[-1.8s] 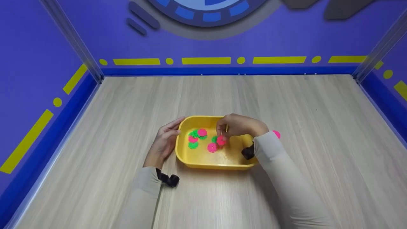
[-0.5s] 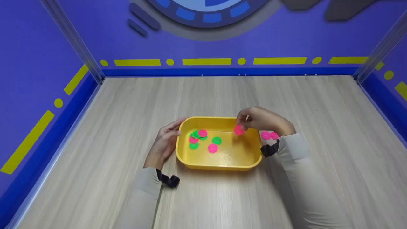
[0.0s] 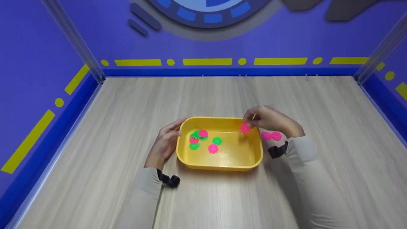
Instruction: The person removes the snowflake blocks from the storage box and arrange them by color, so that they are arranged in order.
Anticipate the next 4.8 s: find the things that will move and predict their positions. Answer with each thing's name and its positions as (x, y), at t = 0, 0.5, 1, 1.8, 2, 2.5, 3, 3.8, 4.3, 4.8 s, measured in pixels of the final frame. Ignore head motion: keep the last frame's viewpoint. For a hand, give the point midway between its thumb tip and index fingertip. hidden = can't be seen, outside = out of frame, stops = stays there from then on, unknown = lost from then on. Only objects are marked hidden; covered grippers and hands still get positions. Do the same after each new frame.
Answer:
pink snowflake block: (245, 128) (253, 126) (261, 126) (272, 130) (274, 130) (279, 133) (283, 135) stops
right hand: (249, 128) (257, 125) (265, 125) (276, 129) (278, 130) (283, 132) (286, 134) stops

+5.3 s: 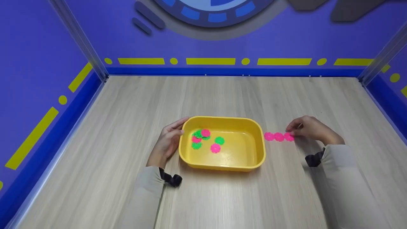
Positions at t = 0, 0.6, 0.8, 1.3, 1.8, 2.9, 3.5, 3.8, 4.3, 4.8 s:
right hand: (291, 135) (288, 131) (285, 129) (271, 124) (256, 126) (230, 136) (223, 143) (219, 145) (214, 148) (213, 152)

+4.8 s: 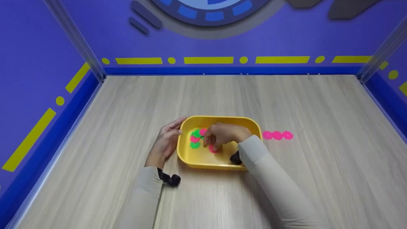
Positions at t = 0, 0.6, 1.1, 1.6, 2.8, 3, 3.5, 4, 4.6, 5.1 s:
pink snowflake block: (214, 148) (214, 148) (215, 147) (217, 145) (231, 135) (235, 133) (242, 130) (252, 127) (260, 125) (271, 125)
right hand: (212, 151) (215, 152) (216, 151) (220, 145) (232, 135) (235, 133) (243, 130) (253, 126) (262, 125) (273, 125)

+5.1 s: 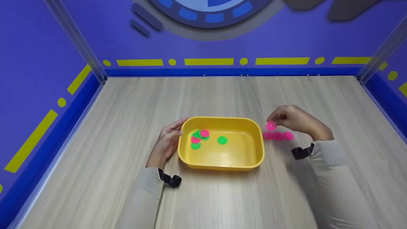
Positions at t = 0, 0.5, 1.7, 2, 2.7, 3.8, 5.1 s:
pink snowflake block: (271, 126) (280, 127) (296, 132) (298, 133) stops
right hand: (273, 126) (282, 126) (298, 132) (301, 133) (300, 136) (298, 135) (293, 128)

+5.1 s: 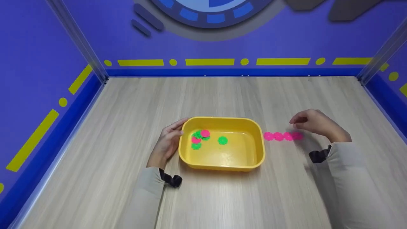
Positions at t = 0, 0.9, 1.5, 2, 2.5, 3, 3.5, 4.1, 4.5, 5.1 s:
right hand: (294, 128) (273, 121) (254, 120) (241, 123) (230, 126) (223, 130) (215, 133) (208, 138) (208, 141) (211, 143)

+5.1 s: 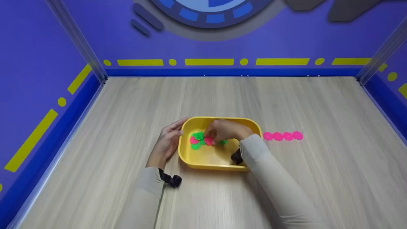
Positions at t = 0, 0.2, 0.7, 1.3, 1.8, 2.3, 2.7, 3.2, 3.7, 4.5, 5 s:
pink snowflake block: (209, 141) (210, 142) (212, 145) (214, 145) (215, 145) (217, 143) (222, 139) (230, 133) (240, 130) (252, 126) (262, 125)
right hand: (210, 143) (211, 144) (213, 145) (215, 148) (219, 144) (221, 140) (225, 138) (233, 135) (242, 131) (254, 126) (264, 125)

